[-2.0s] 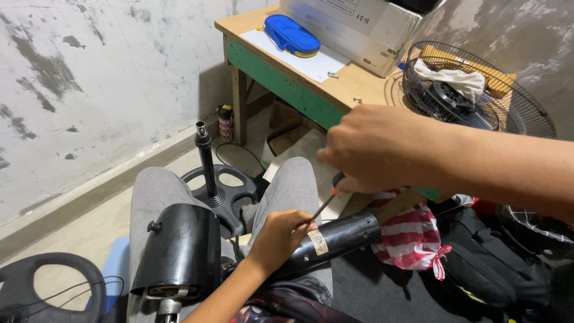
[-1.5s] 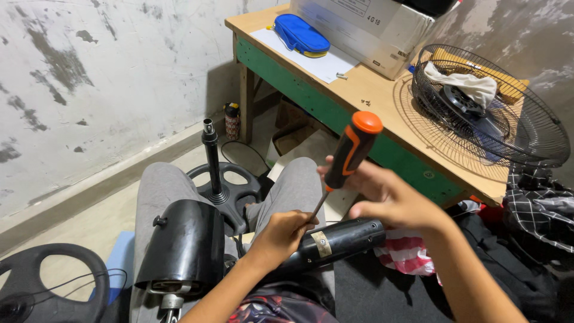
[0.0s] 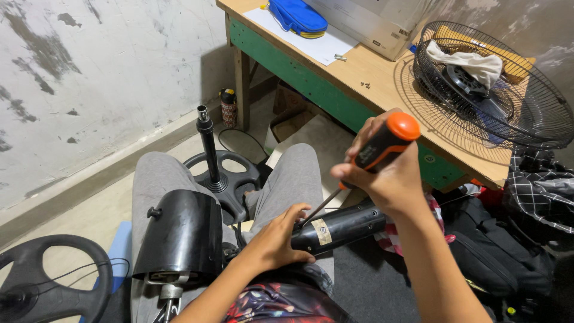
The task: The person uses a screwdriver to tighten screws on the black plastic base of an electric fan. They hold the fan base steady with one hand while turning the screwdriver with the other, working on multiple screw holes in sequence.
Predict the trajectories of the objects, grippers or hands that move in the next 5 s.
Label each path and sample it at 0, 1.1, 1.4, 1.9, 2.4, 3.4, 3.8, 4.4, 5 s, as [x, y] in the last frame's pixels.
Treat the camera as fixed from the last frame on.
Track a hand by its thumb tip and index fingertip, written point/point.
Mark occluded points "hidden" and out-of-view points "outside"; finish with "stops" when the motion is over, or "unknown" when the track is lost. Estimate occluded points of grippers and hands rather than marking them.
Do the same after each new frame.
orange and black screwdriver: [363, 166] [335, 212] [332, 209] [333, 208] [330, 206] [329, 205] [329, 204] [329, 203] [324, 214]
black fan stand column with motor housing: [312, 235] [305, 223] [303, 219] [303, 217] [302, 217] [301, 215] stops
left hand: [310, 261]/[308, 208] [304, 244]/[303, 231] [301, 244]/[299, 238] [301, 241]/[299, 237] [298, 238]/[296, 230] [297, 232]/[298, 229] [302, 231]/[305, 227] [306, 231]/[307, 222] [300, 232]/[302, 221]
right hand: [334, 172]/[361, 142] [317, 230]/[324, 204] [314, 227]/[324, 202] [314, 225]/[327, 206] [313, 223]/[325, 204] [311, 221]/[326, 204] [318, 219]/[326, 203] [314, 217]/[327, 204] [306, 222]/[313, 212]

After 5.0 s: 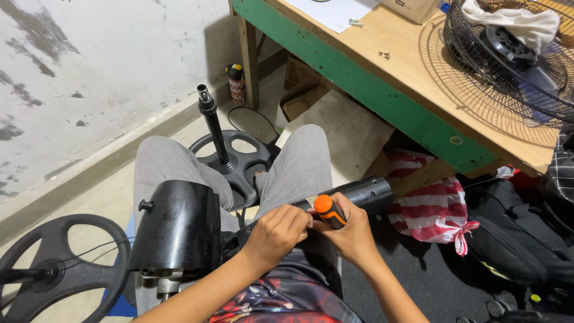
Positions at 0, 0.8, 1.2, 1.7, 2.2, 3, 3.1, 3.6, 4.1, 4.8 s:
orange and black screwdriver: [331, 214] [326, 213] [335, 218] [340, 233] [344, 233] [342, 233] [342, 233] [338, 231] [336, 230] [353, 216]
left hand: [304, 233]/[305, 222] [299, 219]/[300, 196] [300, 223]/[308, 206] [293, 223]/[296, 213] [303, 229]/[307, 217] [303, 237]/[313, 224] [301, 238]/[307, 223] [300, 237]/[296, 210] [300, 239]/[294, 214] [298, 242]/[293, 224]
right hand: [310, 222]/[318, 211] [305, 215]/[316, 208] [311, 223]/[323, 211] [312, 236]/[324, 225] [315, 235]/[332, 235] [314, 235]/[331, 232] [314, 235]/[331, 232] [309, 234]/[325, 224] [307, 233]/[324, 224] [336, 208]/[344, 203]

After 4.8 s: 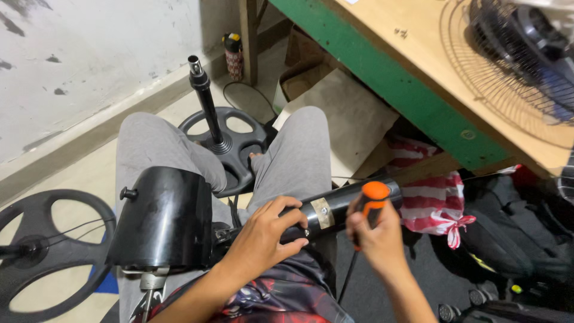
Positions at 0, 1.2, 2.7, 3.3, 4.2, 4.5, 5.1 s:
orange and black screwdriver: [366, 220] [462, 180] [500, 180] [467, 201] [473, 179] [461, 176] [452, 177]
small metal screw: [307, 232] [296, 254] [309, 241] hidden hidden hidden hidden
left hand: [304, 244]/[300, 225] [304, 250]/[299, 222] [308, 249]/[302, 237] stops
right hand: [349, 210]/[355, 203] outside/[513, 128] outside/[557, 134] [535, 167]/[484, 150] outside/[509, 136] outside/[500, 129] outside/[485, 120]

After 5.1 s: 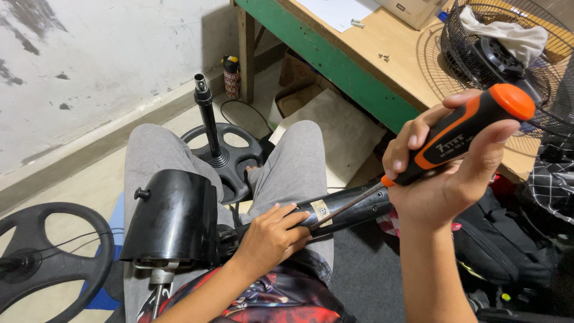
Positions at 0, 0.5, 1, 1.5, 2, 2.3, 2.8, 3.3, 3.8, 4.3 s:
orange and black screwdriver: [422, 161] [416, 164] [411, 172] [407, 167] [405, 171] [410, 182] [407, 175] [411, 173] [406, 174] [410, 185]
small metal screw: hidden hidden [306, 235] [303, 237] [303, 241] [305, 248] [309, 260] [321, 271] [319, 270] [323, 276]
right hand: [511, 146]/[444, 119] [507, 148]/[436, 122] [461, 139]/[492, 101] [505, 153]/[467, 94] [501, 134]/[483, 108] [507, 142]/[498, 114] [520, 128]/[493, 114] [494, 121]/[465, 96] [514, 111]/[456, 92] [534, 139]/[465, 89]

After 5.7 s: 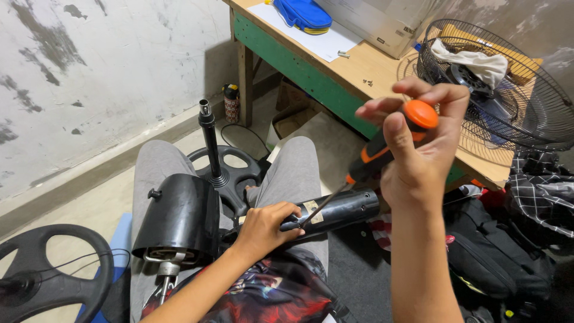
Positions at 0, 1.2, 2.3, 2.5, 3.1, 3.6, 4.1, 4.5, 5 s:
orange and black screwdriver: [372, 160] [365, 168] [361, 164] [370, 176] [359, 165] [355, 160] [350, 157] [359, 154] [362, 158]
left hand: [303, 234]/[297, 216] [299, 243]/[299, 207] [299, 245]/[299, 207] [299, 245]/[298, 209] [299, 244]/[298, 207] [298, 240]/[297, 205] stops
right hand: [395, 121]/[419, 103] [387, 130]/[407, 109] [405, 129]/[399, 116] [397, 117]/[408, 128] [365, 129]/[397, 110] [361, 124]/[388, 101] [363, 149]/[387, 105] [364, 133]/[402, 85] [365, 133]/[390, 100]

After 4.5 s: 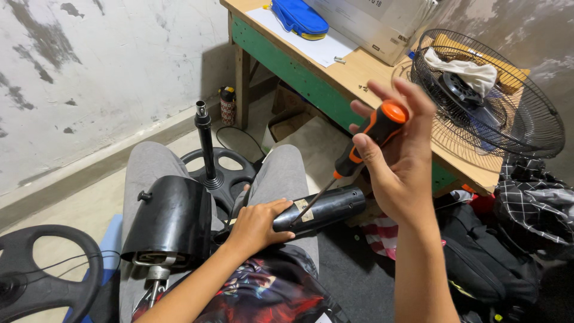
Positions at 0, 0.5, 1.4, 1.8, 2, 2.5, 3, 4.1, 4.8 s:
left hand: [292, 237]/[288, 204] [291, 238]/[288, 204] [292, 239]/[289, 206] [293, 237]/[289, 203] [293, 238]/[288, 202] [291, 238]/[287, 203] [292, 240]/[287, 203] [267, 255]/[258, 219] [261, 251]/[255, 221]
right hand: [358, 136]/[394, 92] [359, 136]/[383, 105] [368, 136]/[391, 91] [348, 134]/[381, 98] [358, 138]/[380, 97] [371, 149]/[388, 97] [356, 148]/[378, 96] [353, 145]/[405, 106] [349, 154]/[401, 107]

